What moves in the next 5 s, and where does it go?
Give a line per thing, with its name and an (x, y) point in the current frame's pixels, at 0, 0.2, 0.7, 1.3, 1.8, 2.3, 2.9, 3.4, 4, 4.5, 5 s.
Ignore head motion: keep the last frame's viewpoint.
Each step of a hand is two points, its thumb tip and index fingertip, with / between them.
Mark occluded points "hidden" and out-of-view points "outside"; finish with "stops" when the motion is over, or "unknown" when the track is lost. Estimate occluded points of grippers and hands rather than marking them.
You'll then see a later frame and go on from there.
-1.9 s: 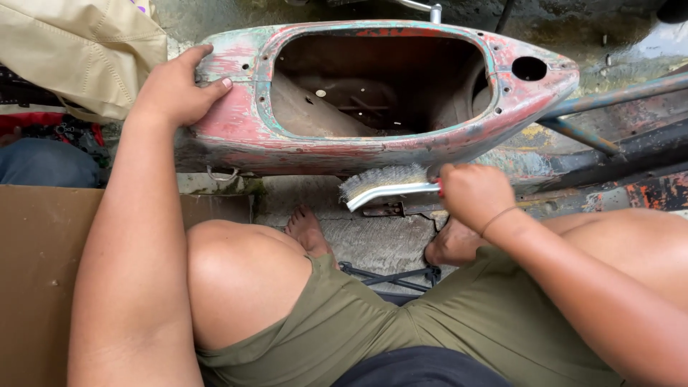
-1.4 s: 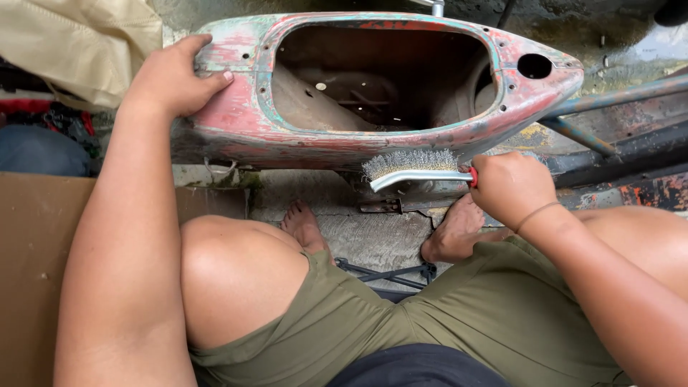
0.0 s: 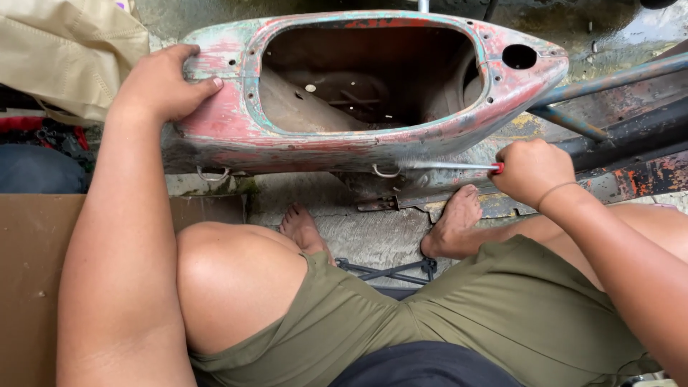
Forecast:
wire brush with red handle: (476, 167) (491, 166) (480, 168) (481, 176) (484, 170) (505, 147) (482, 164) (484, 157) (485, 157) (494, 149) (490, 150)
right hand: (500, 172)/(510, 182) (518, 170)/(527, 174) (509, 172)/(514, 175) (511, 179)/(517, 184) (518, 173)/(519, 171) (520, 153)/(527, 155) (505, 156)/(516, 160) (510, 150)/(523, 158) (513, 151)/(521, 153) (513, 154)/(524, 158) (508, 156)/(523, 164)

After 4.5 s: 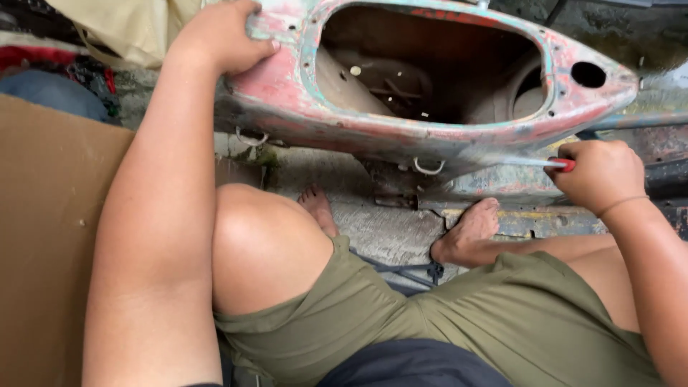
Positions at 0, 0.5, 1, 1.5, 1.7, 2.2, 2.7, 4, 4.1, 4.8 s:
wire brush with red handle: (535, 162) (531, 163) (524, 177) (536, 164) (534, 155) (547, 127) (579, 118) (605, 119) (606, 119) (592, 114)
right hand: (556, 170)/(566, 177) (549, 171)/(564, 182) (554, 189)/(556, 194) (554, 170)/(569, 180) (558, 159)/(575, 168) (549, 160)/(548, 159) (556, 144)/(565, 165) (589, 137)/(594, 160) (590, 134)/(597, 161) (577, 148)/(583, 128)

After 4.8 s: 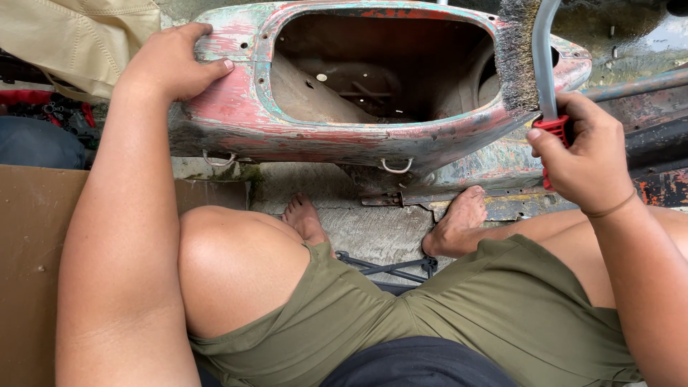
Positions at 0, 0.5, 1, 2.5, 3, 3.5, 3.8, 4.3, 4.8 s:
wire brush with red handle: (546, 97) (545, 100) (473, 154) (485, 168) (474, 166) (479, 168) (449, 172) (454, 164) (494, 167)
left hand: (228, 66)/(206, 26) (228, 67)/(207, 27) (229, 68)/(206, 28) (232, 68)/(210, 28) (230, 69)/(209, 29) (229, 69)/(211, 31) (228, 69)/(208, 30) (230, 68)/(212, 30) (228, 70)/(220, 38)
right hand: (537, 132)/(540, 111) (536, 123)/(545, 133) (486, 159)/(494, 158) (519, 170)/(515, 177) (510, 172)/(500, 164) (519, 173)/(511, 172) (482, 177)/(477, 173) (486, 166)/(479, 169) (519, 166)/(527, 178)

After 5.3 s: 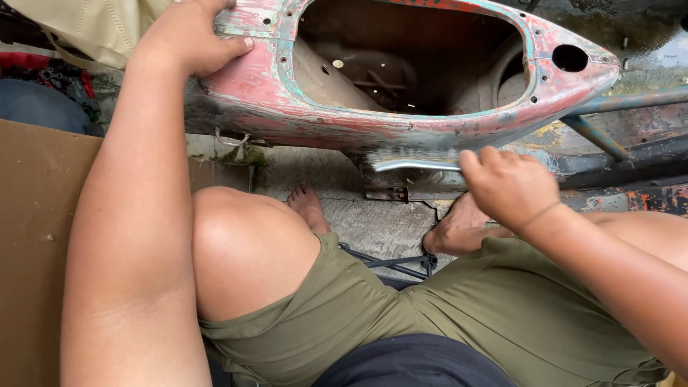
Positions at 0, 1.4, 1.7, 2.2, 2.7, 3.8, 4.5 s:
wire brush with red handle: (453, 167) (392, 159) (500, 167) (490, 159) (459, 155) (436, 152) (453, 158)
left hand: (245, 44)/(237, 6) (244, 44)/(227, 2) (248, 46)/(219, 37) (242, 49)/(236, 16) (243, 49)/outside (246, 50)/(227, 3) (244, 52)/(226, 3)
right hand: (484, 174)/(481, 170) (420, 161)/(419, 162) (532, 164)/(530, 180) (524, 158)/(521, 169) (493, 166)/(493, 163) (444, 159)/(459, 155) (476, 164)/(482, 164)

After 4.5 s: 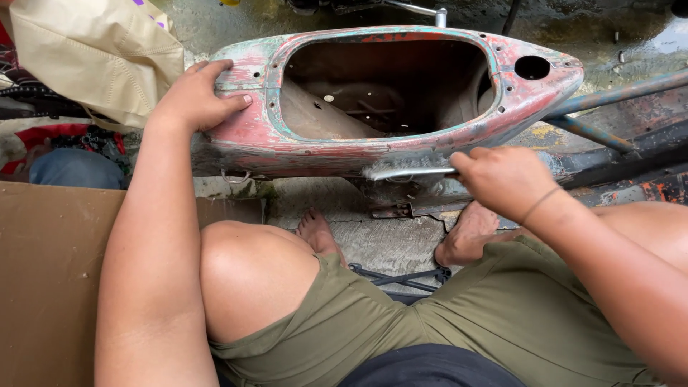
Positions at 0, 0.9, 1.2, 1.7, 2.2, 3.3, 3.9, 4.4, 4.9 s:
wire brush with red handle: (446, 170) (487, 183) (479, 182) (451, 179) (453, 184) (481, 184) (471, 178) (457, 183) (448, 191)
right hand: (469, 173)/(474, 173) (509, 190)/(513, 184) (505, 190)/(506, 186) (469, 186)/(474, 180) (473, 191)/(475, 185) (505, 192)/(506, 192) (490, 189)/(497, 184) (481, 184)/(481, 182) (461, 189)/(469, 184)

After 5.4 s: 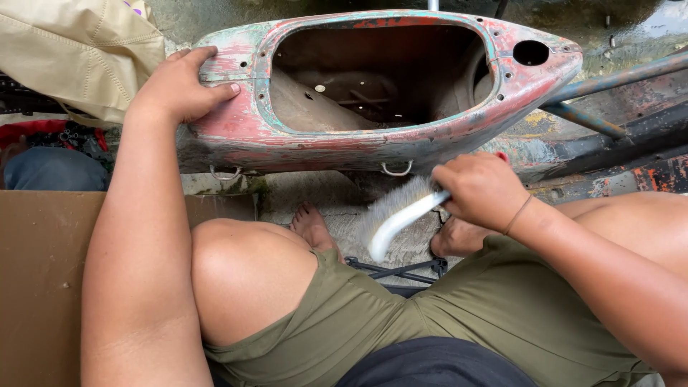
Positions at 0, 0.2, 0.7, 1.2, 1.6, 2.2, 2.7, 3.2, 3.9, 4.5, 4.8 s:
wire brush with red handle: (436, 198) (445, 182) (439, 202) (455, 178) (448, 179) (464, 173) (458, 175) (465, 163) (435, 169) (468, 159) (428, 170)
right hand: (450, 193)/(451, 186) (461, 176)/(465, 172) (457, 191)/(455, 187) (466, 185)/(477, 179) (464, 179)/(469, 172) (472, 181)/(481, 174) (469, 184)/(479, 176) (490, 158)/(495, 166) (445, 172)/(458, 169) (471, 168)/(494, 157) (436, 179)/(450, 168)

